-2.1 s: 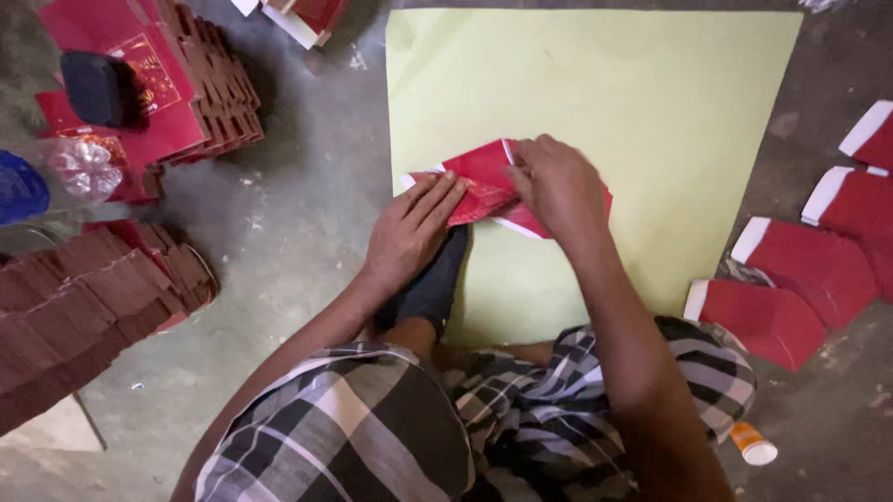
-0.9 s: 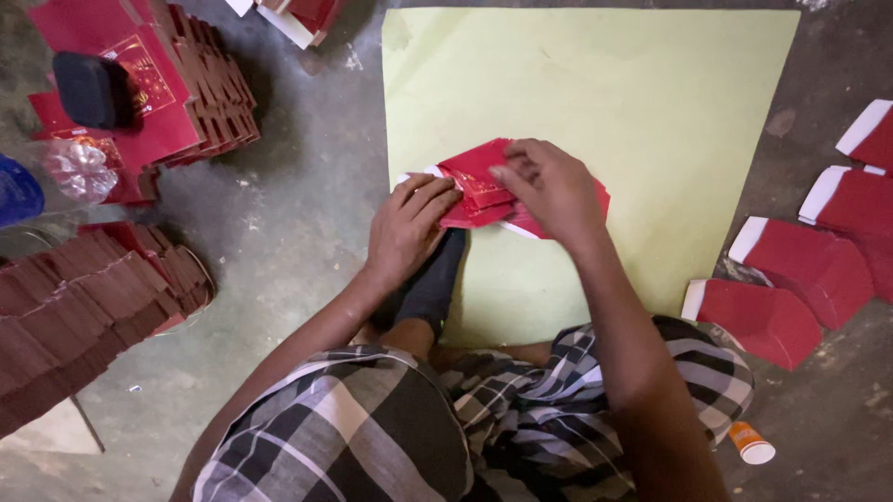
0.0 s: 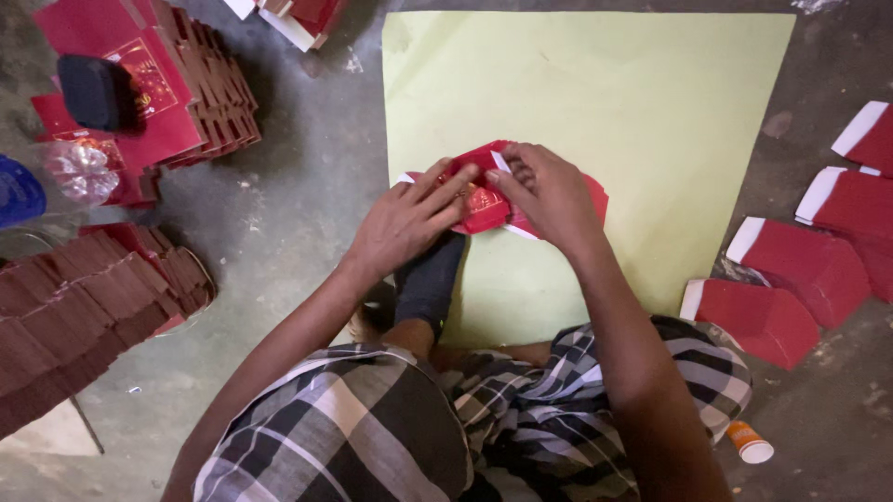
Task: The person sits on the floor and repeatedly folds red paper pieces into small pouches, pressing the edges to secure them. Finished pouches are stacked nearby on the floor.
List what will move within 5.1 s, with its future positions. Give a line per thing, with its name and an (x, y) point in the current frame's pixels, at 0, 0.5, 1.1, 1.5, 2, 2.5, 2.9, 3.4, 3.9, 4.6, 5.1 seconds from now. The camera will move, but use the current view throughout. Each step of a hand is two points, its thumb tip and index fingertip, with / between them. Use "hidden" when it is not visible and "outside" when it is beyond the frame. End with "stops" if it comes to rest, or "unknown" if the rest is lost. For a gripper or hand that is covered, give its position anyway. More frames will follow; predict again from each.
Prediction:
left hand: (443, 216)/(456, 198) (436, 222)/(452, 187) (435, 220)/(451, 182) (436, 225)/(450, 186) (434, 227)/(443, 185) (433, 222)/(441, 183) (432, 218)/(439, 180) (432, 220)/(437, 183) (429, 220)/(432, 182) (431, 215)/(424, 178) (428, 213)/(422, 179)
right hand: (494, 175)/(507, 154) (489, 168)/(499, 150) (484, 172)/(496, 153) (480, 173)/(495, 151) (476, 171)/(489, 150) (478, 173)/(491, 149) (472, 173)/(484, 152) (467, 171)/(480, 149) (463, 168)/(476, 144) (455, 171)/(467, 151) (450, 174)/(461, 155)

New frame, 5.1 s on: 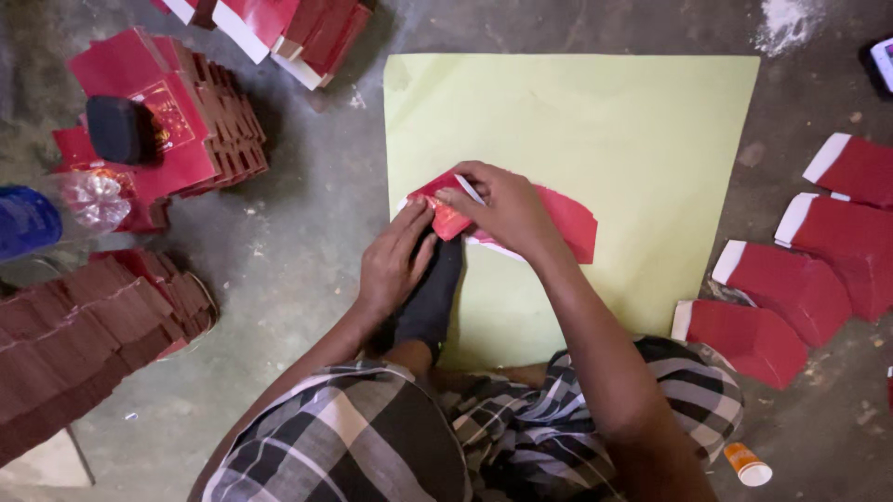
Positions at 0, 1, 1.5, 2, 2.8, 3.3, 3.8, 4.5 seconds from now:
stack of red paper pieces with white tabs: (488, 220) (487, 212) (511, 218) (515, 221) (488, 199) (530, 234) (530, 219) (551, 269)
left hand: (433, 237)/(426, 205) (463, 216)/(448, 166) (475, 209)/(459, 168) (479, 215)/(462, 173) (478, 220)/(459, 171) (499, 249)/(514, 211) (492, 251)/(515, 196) (542, 273)/(529, 250)
right hand: (453, 200)/(463, 183) (482, 197)/(476, 170) (409, 262)/(406, 245) (537, 255)/(556, 221) (490, 211)/(526, 184) (574, 274)/(664, 237) (646, 249)/(641, 173) (615, 240)/(581, 227)

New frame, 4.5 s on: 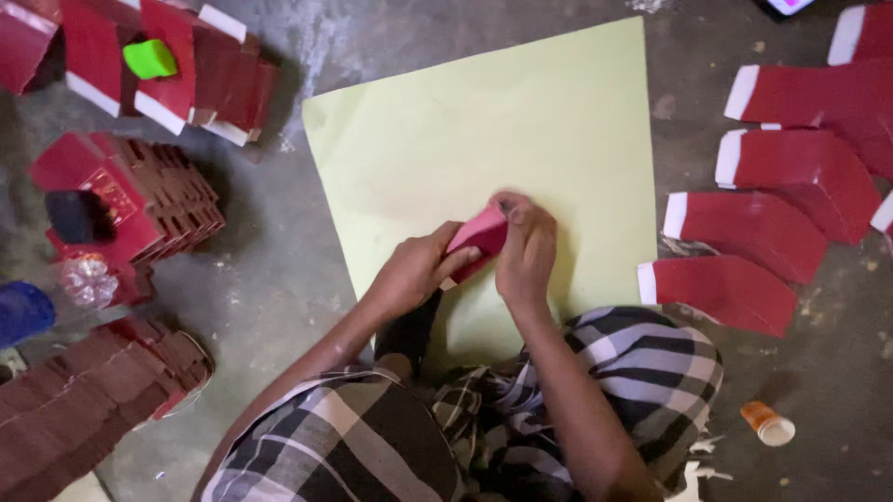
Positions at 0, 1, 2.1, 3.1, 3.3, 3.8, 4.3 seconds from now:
stack of red paper pieces with white tabs: (479, 238) (468, 239) (435, 240) (434, 225) (437, 229) (470, 224) (445, 203)
left hand: (471, 245)/(464, 228) (436, 263)/(443, 217) (412, 209)/(417, 199) (439, 238)/(425, 198) (434, 242)/(426, 198) (466, 239)/(456, 212) (454, 206)/(449, 202)
right hand: (518, 195)/(497, 193) (509, 238)/(512, 216) (450, 216)/(477, 168) (461, 235)/(467, 168) (479, 228)/(472, 167) (530, 161)/(497, 190) (467, 157)/(467, 148)

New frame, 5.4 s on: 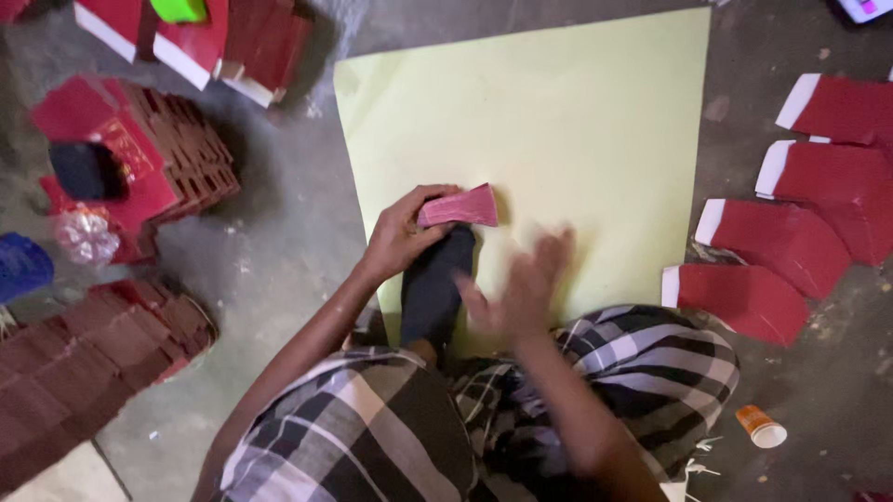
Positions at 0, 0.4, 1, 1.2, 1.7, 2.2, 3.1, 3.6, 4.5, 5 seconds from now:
stack of red paper pieces with white tabs: (460, 209) (462, 221) (468, 209) (464, 215) (498, 208) (470, 199) (467, 211) (522, 233) (747, 282) outside
left hand: (453, 232)/(450, 192) (445, 196)/(454, 197) (449, 200)/(454, 197) (458, 238)/(454, 199) (491, 226)/(479, 196) (452, 228)/(454, 181) (460, 221)/(447, 179) (493, 244)/(505, 221) (610, 266)/(610, 250) (806, 312)/(842, 280)
right hand: (447, 264)/(484, 196) (504, 230)/(519, 176) (516, 185)/(487, 175) (526, 195)/(479, 188) (552, 174)/(505, 185) (431, 265)/(447, 214) (478, 225)/(491, 188) (503, 239)/(569, 189) (624, 278)/(619, 267) (790, 333)/(795, 333)

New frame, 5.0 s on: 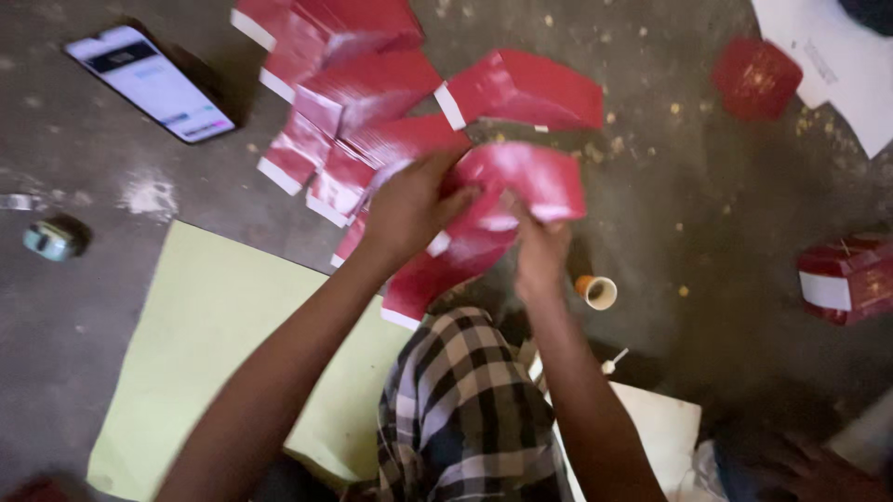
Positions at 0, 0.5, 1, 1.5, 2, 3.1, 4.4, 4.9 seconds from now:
stack of red paper pieces with white tabs: (509, 184) (518, 162) (517, 152) (518, 150) (512, 133) (424, 301) stops
stack of red paper pieces with white tabs: hidden hidden hidden hidden hidden outside (257, 445) (258, 456)
left hand: (474, 199)/(465, 146) (493, 190)/(505, 157) (480, 172)/(503, 145) (480, 173)/(504, 145) (497, 159)/(502, 134) (331, 23)/outside (282, 464)/(231, 452) (264, 474)/(270, 440)
right hand: (510, 200)/(525, 182) (514, 181)/(527, 176) (520, 171)/(538, 167) (529, 177)/(534, 180) (616, 167)/(610, 161) unknown

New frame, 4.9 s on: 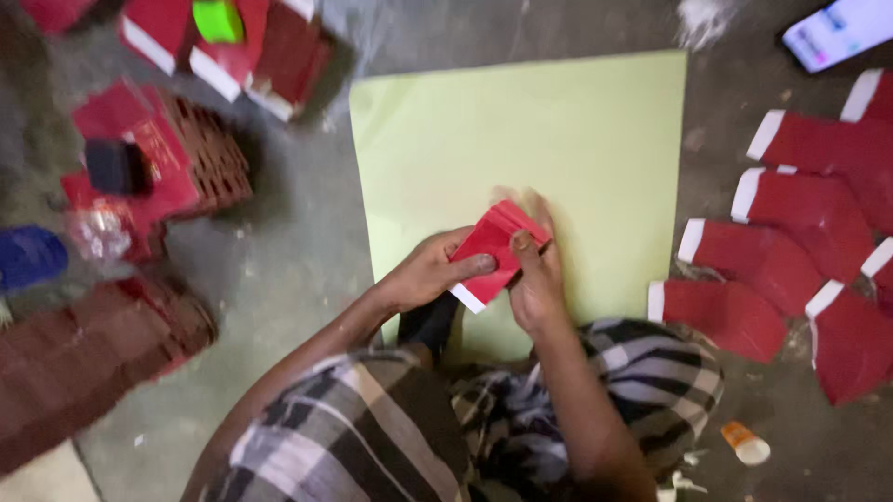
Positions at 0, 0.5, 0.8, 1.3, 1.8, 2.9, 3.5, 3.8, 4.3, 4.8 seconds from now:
stack of red paper pieces with white tabs: (495, 251) (483, 257) (476, 229) (459, 234) (456, 246) (468, 225) (465, 216) (466, 219) (473, 229) (476, 227)
left hand: (479, 264)/(485, 249) (466, 268)/(480, 256) (461, 251)/(466, 206) (436, 218)/(449, 214) (436, 217)/(443, 206) (454, 230)/(453, 208) (462, 227)/(449, 190) (460, 233)/(452, 196) (474, 241)/(465, 205) (473, 232)/(470, 207)
right hand: (508, 241)/(547, 207) (517, 253)/(551, 214) (541, 239)/(581, 205) (502, 248)/(519, 197) (496, 247)/(532, 191) (468, 278)/(487, 235) (468, 279)/(477, 241) (472, 276)/(477, 238) (479, 268)/(490, 246) (479, 271)/(488, 242)

